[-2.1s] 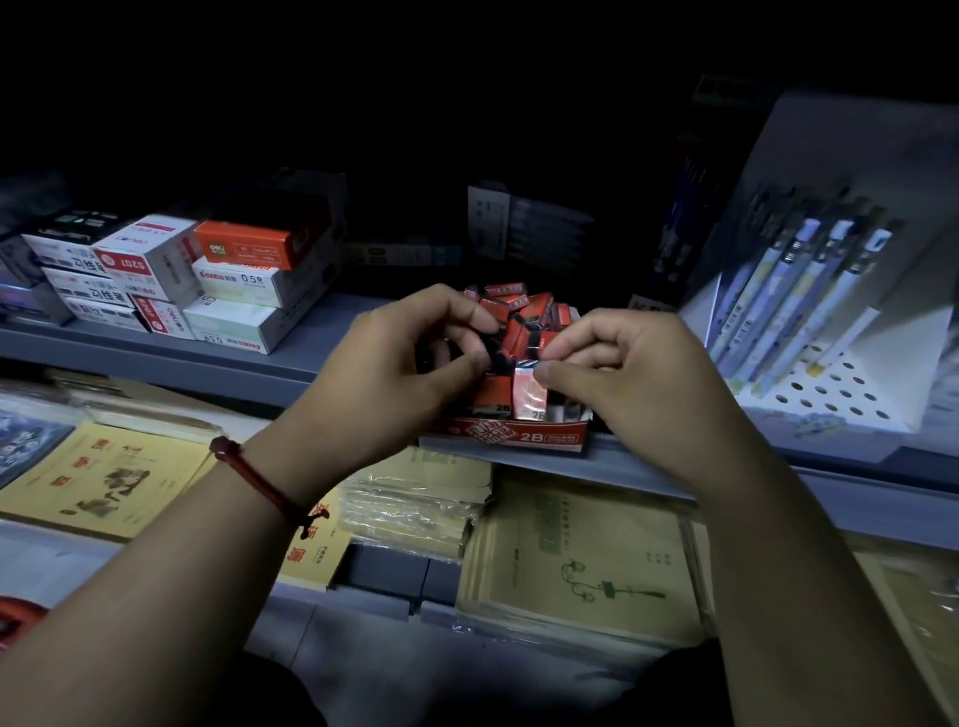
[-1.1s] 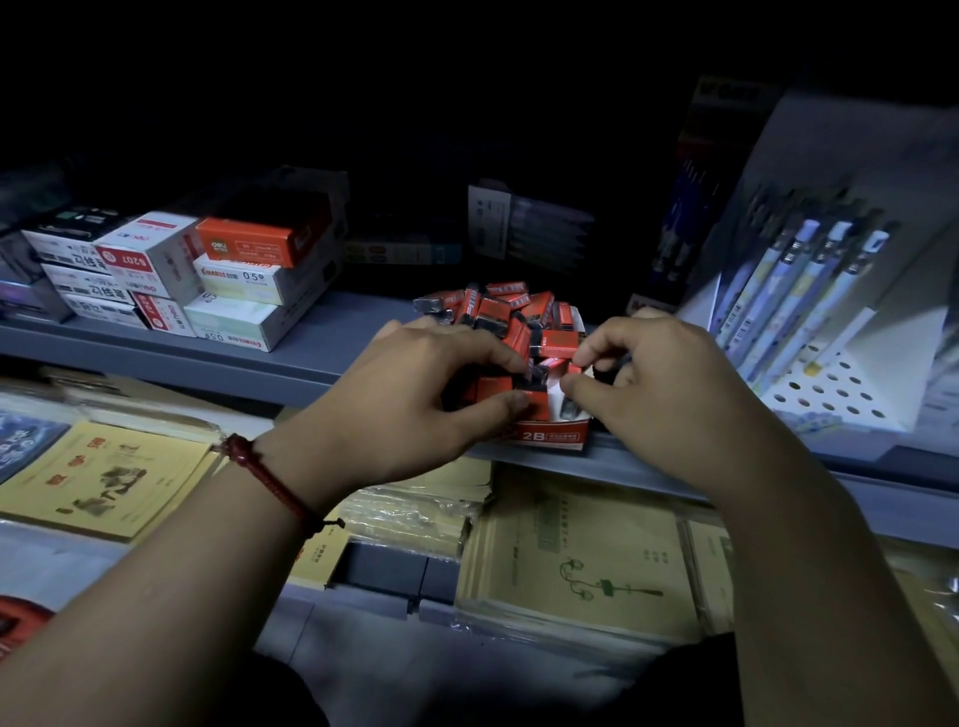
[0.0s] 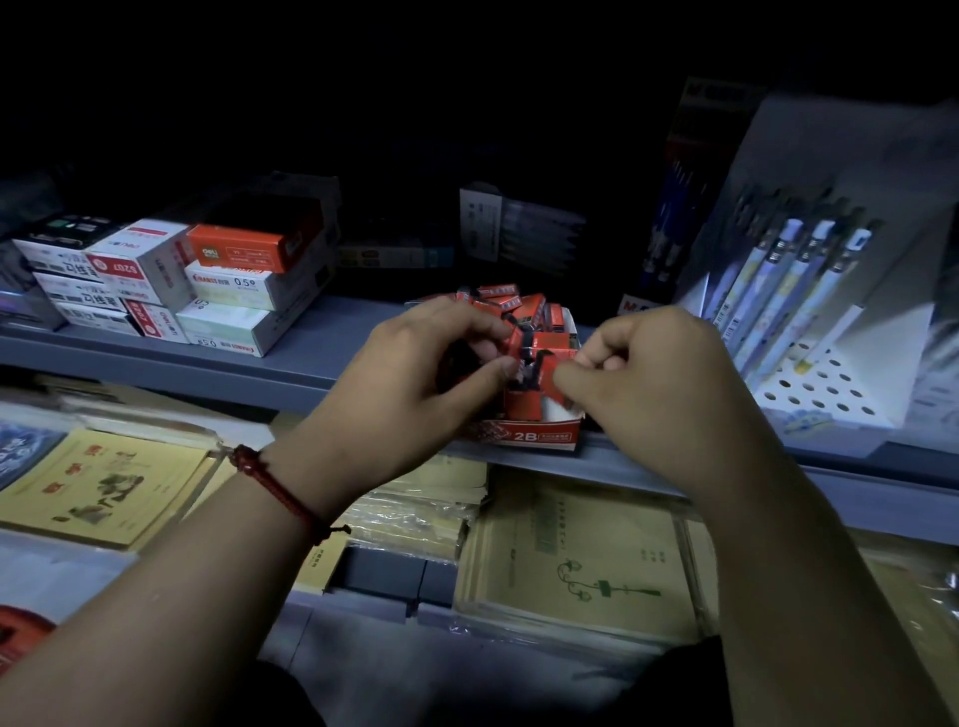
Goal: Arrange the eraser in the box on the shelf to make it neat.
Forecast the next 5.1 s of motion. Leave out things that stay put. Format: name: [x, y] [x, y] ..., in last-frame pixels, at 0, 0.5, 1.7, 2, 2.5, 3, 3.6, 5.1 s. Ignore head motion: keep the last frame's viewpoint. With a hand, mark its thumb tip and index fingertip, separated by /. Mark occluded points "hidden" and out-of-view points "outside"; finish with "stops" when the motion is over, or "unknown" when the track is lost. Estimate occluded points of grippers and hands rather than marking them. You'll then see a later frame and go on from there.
red-sleeved black eraser: [556, 376] [524, 357] [558, 406] stops
red-sleeved black eraser: [550, 342] [550, 342] [550, 342] [550, 346] [543, 337] [514, 345] [557, 372] hidden
left hand: [508, 360]/[510, 337] [497, 348]/[510, 325] [505, 372]/[519, 362] [508, 371]/[521, 358] [514, 352]/[521, 320] [492, 330]/[506, 313] [530, 360]/[551, 331] [473, 327]/[457, 307]
right hand: [564, 372]/[579, 399] [556, 338]/[531, 354] [556, 373]/[562, 390] [564, 356]/[573, 359] [549, 357]/[559, 335] [521, 340]/[536, 333] [562, 355]/[570, 343] [484, 328]/[475, 305]

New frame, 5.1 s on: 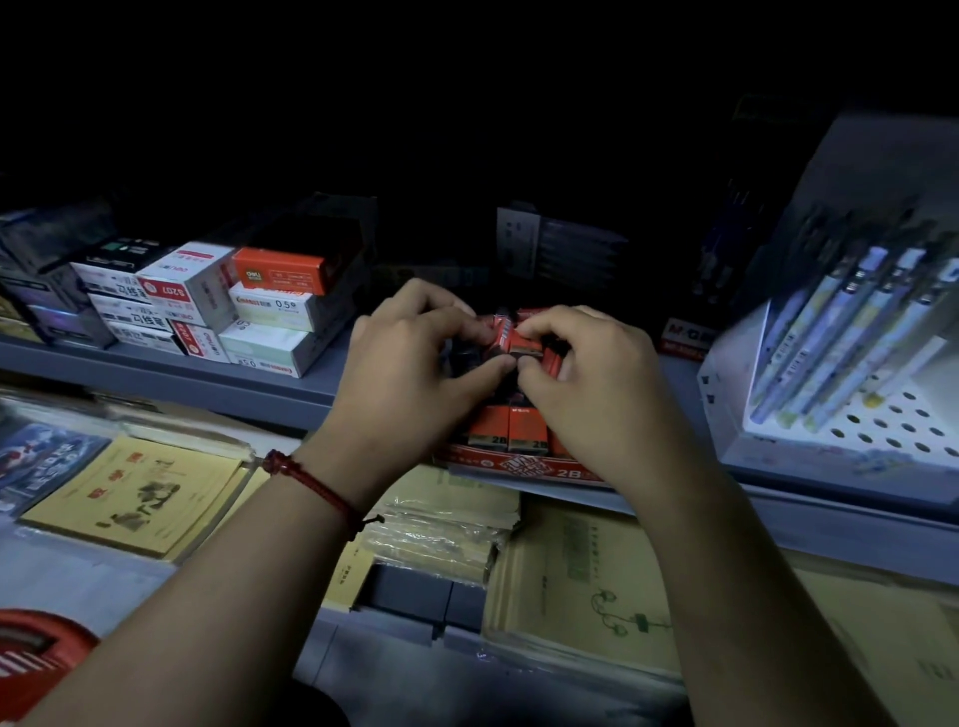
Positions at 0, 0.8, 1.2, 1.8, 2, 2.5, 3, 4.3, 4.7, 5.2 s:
red-sleeved black eraser: [521, 343] [537, 353] [574, 362] [604, 393] [610, 419] [613, 429] [610, 437] stops
red-sleeved black eraser: hidden hidden hidden hidden hidden hidden hidden [513, 357] [507, 344] [527, 339]
left hand: [516, 354]/[498, 332] [534, 384]/[525, 321] [564, 393]/[559, 319] [593, 424]/[585, 352] [603, 446]/[591, 390] [598, 446]/[596, 394] [588, 442]/[597, 404] [502, 370]/[496, 350] [495, 345]/[487, 343] [486, 329]/[511, 333]
right hand: [526, 354]/[516, 329] [535, 378]/[544, 306] [576, 403]/[576, 322] [606, 437]/[601, 369] [609, 454]/[603, 398] [615, 429]/[603, 395] [610, 420]/[613, 417] [540, 354]/[525, 344] [514, 355]/[504, 328] [548, 350]/[544, 311]

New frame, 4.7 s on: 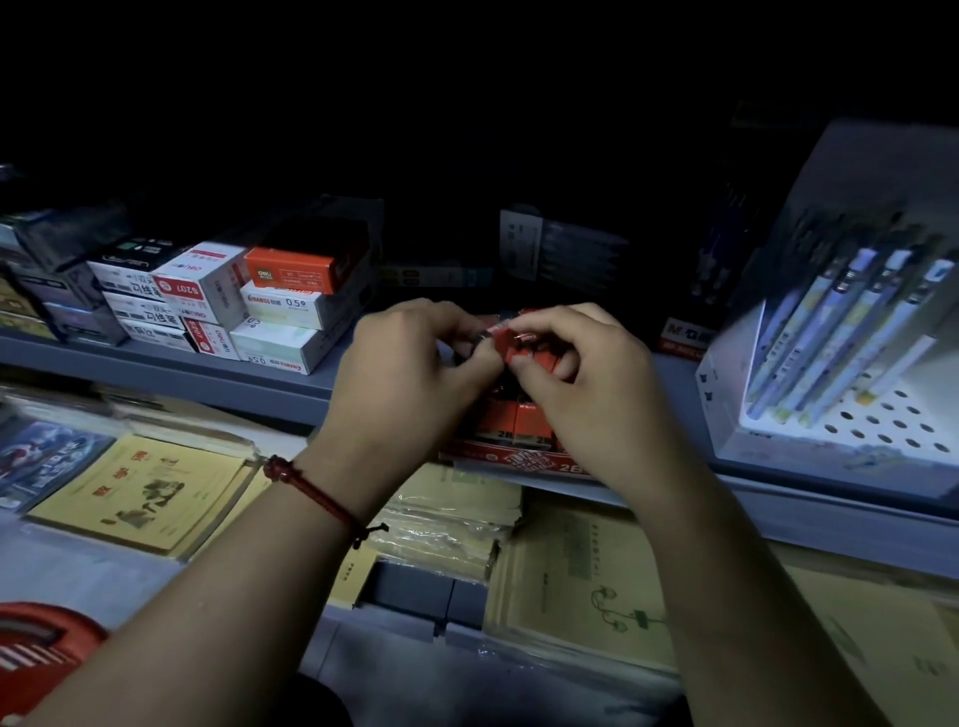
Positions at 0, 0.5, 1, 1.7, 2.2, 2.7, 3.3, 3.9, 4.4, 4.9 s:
red-sleeved black eraser: [511, 342] [530, 336] [538, 339] [565, 394] [571, 391] [571, 400] [571, 428] stops
left hand: [499, 343]/[492, 341] [491, 326]/[514, 330] [518, 339]/[514, 314] [560, 373]/[554, 355] [564, 373]/[559, 350] [565, 386]/[557, 368] [570, 412]/[549, 408] [554, 404]/[537, 415] [550, 395]/[532, 409] [557, 387]/[553, 379]
right hand: [518, 352]/[508, 326] [551, 347]/[547, 309] [563, 341]/[565, 352] [575, 372]/[574, 363] [581, 366]/[581, 363] [577, 373]/[584, 377] [579, 410]/[592, 404] [642, 374]/[606, 380] [637, 382]/[601, 388] [623, 373]/[599, 373]

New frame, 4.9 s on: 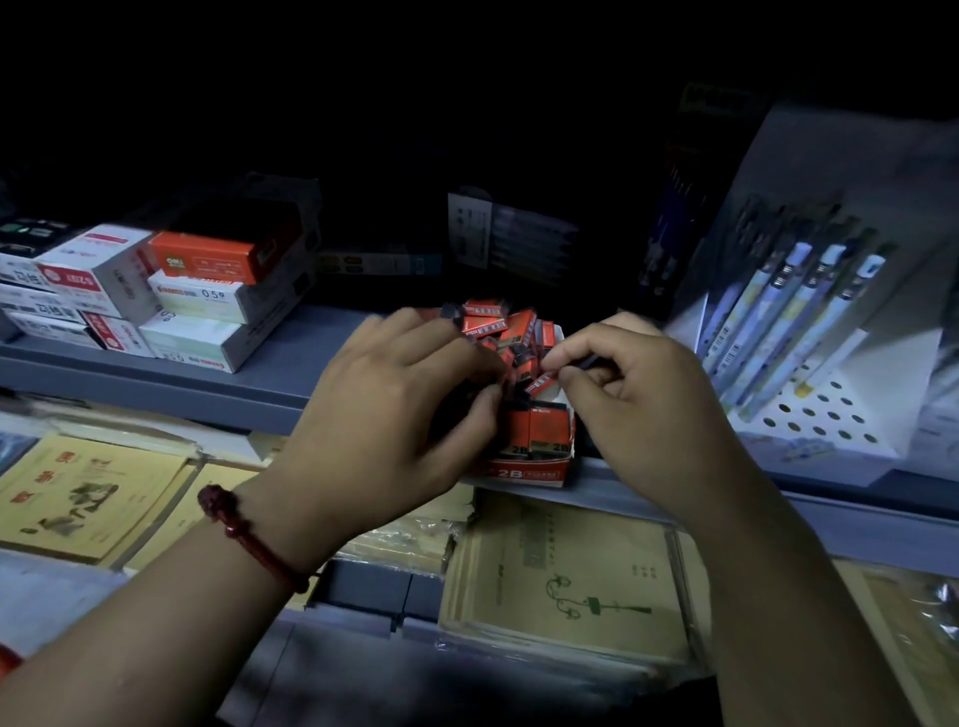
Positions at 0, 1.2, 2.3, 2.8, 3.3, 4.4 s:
red-sleeved black eraser: [541, 384] [531, 370] [551, 386] [545, 393] [548, 400] [546, 407]
left hand: [495, 387]/[493, 377] [515, 387]/[523, 340] [543, 395]/[529, 409] [544, 398]/[523, 381] [562, 404]/[531, 418] [465, 373]/[485, 350]
right hand: [567, 368]/[542, 370] [548, 355]/[545, 364] [572, 368]/[561, 383] [554, 371]/[547, 393] [562, 377]/[553, 396] [565, 387]/[554, 394]

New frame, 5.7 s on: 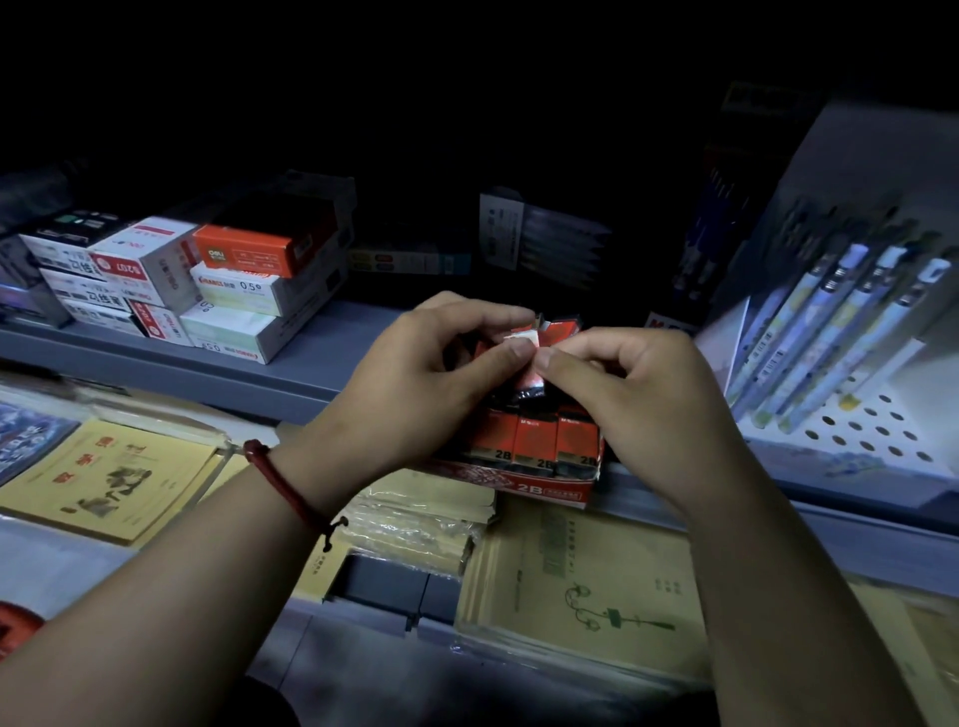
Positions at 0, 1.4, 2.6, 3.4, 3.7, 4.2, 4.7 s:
red cardboard 2B eraser display box: [515, 432] [515, 432] [464, 410] [392, 382] [388, 381] [403, 396] [385, 383]
red-sleeved black eraser: [526, 364] [580, 399] [444, 362] stops
red-sleeved black eraser: hidden hidden hidden [527, 344] [537, 339] [442, 349] [465, 326]
left hand: [524, 344]/[535, 316] [509, 375]/[512, 401] [453, 366]/[457, 380] [348, 324]/[364, 299] [328, 310]/[341, 279] [409, 327]/[422, 309] [314, 313]/[329, 313]
right hand: [538, 350]/[529, 378] [580, 373]/[583, 379] [526, 364]/[525, 366] [533, 354]/[538, 315] [543, 368]/[547, 306] [463, 346]/[466, 343] [481, 324]/[473, 284]

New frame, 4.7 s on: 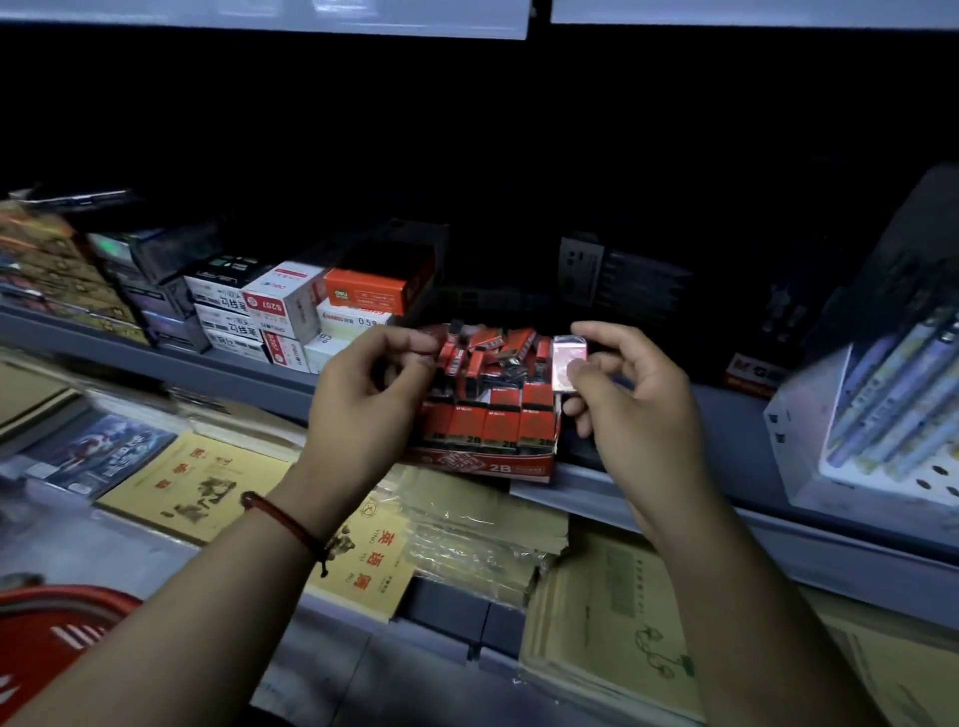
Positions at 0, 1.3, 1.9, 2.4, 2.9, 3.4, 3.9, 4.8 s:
red cardboard 2B eraser display box: [479, 412] [610, 456] stops
red-sleeved black eraser: [568, 364] [672, 399] [680, 423] [677, 423] [677, 423] [677, 423] [677, 423] hidden
red-sleeved black eraser: hidden hidden [672, 378] [670, 379] [688, 360] [626, 382] [640, 365] [633, 417]
left hand: [427, 348]/[442, 348] [655, 433]/[670, 354] [643, 422]/[645, 430] [634, 432]/[656, 444] [620, 407]/[640, 407] [614, 365]/[617, 344] [613, 368]/[609, 352] [559, 377]/[593, 368]
right hand: [577, 362]/[571, 325] [690, 385]/[673, 368] [686, 400]/[670, 400] [685, 372]/[681, 379] [699, 354]/[697, 372] [647, 374]/[641, 382] [652, 362]/[674, 333] [641, 399]/[634, 396]

